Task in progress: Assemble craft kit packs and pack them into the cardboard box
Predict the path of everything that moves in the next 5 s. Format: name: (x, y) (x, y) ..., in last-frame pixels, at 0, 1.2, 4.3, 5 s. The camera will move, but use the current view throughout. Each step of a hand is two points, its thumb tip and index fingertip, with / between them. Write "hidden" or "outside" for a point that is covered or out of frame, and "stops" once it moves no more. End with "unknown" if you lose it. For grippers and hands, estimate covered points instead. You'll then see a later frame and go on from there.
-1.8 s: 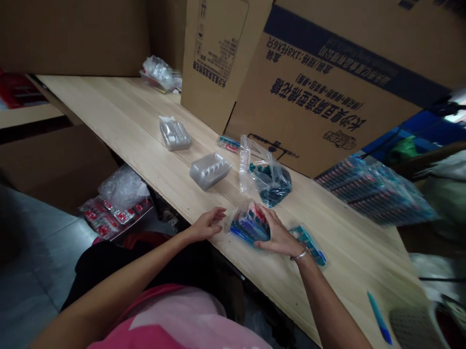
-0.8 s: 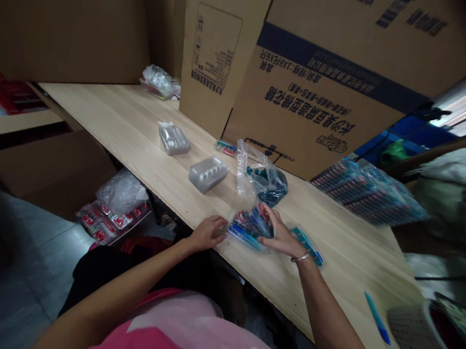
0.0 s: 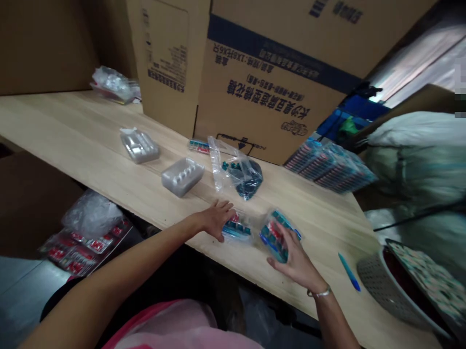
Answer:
stack of clear craft kit packs: (237, 226) (229, 221) (174, 250) (191, 249)
stack of clear craft kit packs: (275, 239) (288, 253) (211, 242) (234, 233)
left hand: (221, 242)/(235, 217) (255, 265)/(268, 238) (173, 247)/(175, 238) (186, 247)/(189, 239)
right hand: (268, 255)/(274, 223) (285, 265)/(281, 253) (210, 219)/(219, 218) (281, 229)/(288, 232)

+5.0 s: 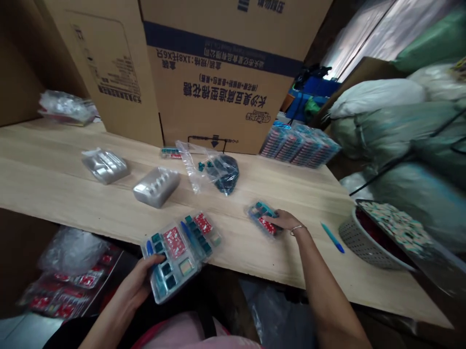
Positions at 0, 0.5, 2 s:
stack of clear craft kit packs: (171, 260) (187, 246) (156, 292)
clear craft kit pack with red and teal pieces: (264, 218) (253, 229) (196, 251)
left hand: (167, 260)/(169, 251) (182, 245)/(182, 237) (143, 297)/(158, 274)
right hand: (263, 217)/(271, 217) (249, 226)/(254, 228) (187, 249)/(185, 250)

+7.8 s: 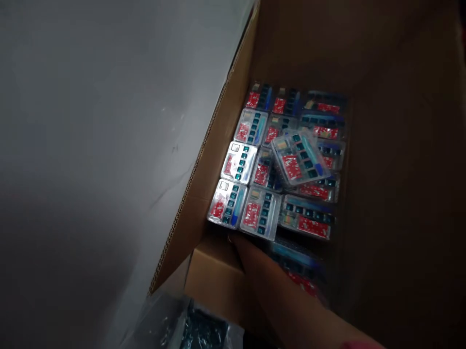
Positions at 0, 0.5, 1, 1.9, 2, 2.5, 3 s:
small stack of clear craft kit packs: (300, 158) (300, 158) (287, 155) (304, 151) (300, 148) (300, 152) (306, 153)

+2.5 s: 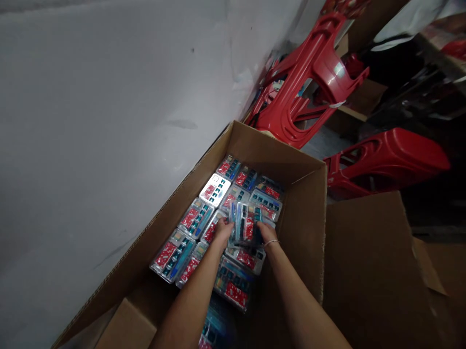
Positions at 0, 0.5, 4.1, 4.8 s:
small stack of clear craft kit packs: (245, 224) (245, 229) outside (157, 297)
left hand: (235, 223)/(230, 218) (240, 232)/(231, 221) outside (143, 319)/(151, 296)
right hand: (257, 224)/(255, 225) (255, 231)/(254, 231) outside (163, 301)/(164, 289)

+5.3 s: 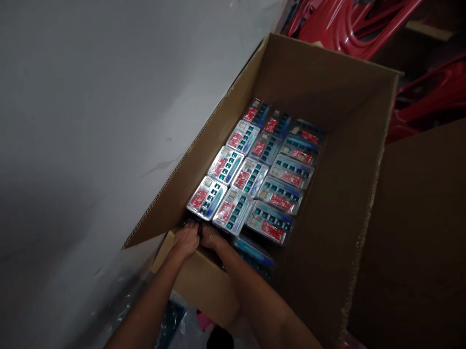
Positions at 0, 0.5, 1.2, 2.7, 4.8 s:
small stack of clear craft kit packs: (199, 231) (202, 232) (216, 235) hidden hidden
open cardboard box of kit packs: (258, 189) (258, 189) (258, 189) (258, 189) (352, 115)
left hand: (195, 235)/(198, 225) (195, 237)/(200, 220) (203, 241)/(207, 224) (253, 169)/(243, 155) (327, 77)/(331, 52)
right hand: (200, 240)/(199, 230) (209, 241)/(208, 233) (227, 253)/(225, 241) unknown

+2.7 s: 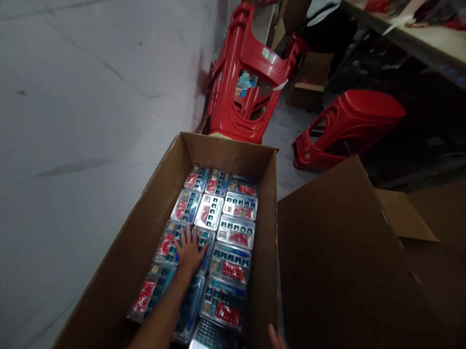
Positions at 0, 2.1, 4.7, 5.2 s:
open cardboard box of kit packs: (200, 257) (216, 233) hidden hidden
left hand: (206, 238)/(195, 225) (235, 157)/(232, 141) unknown

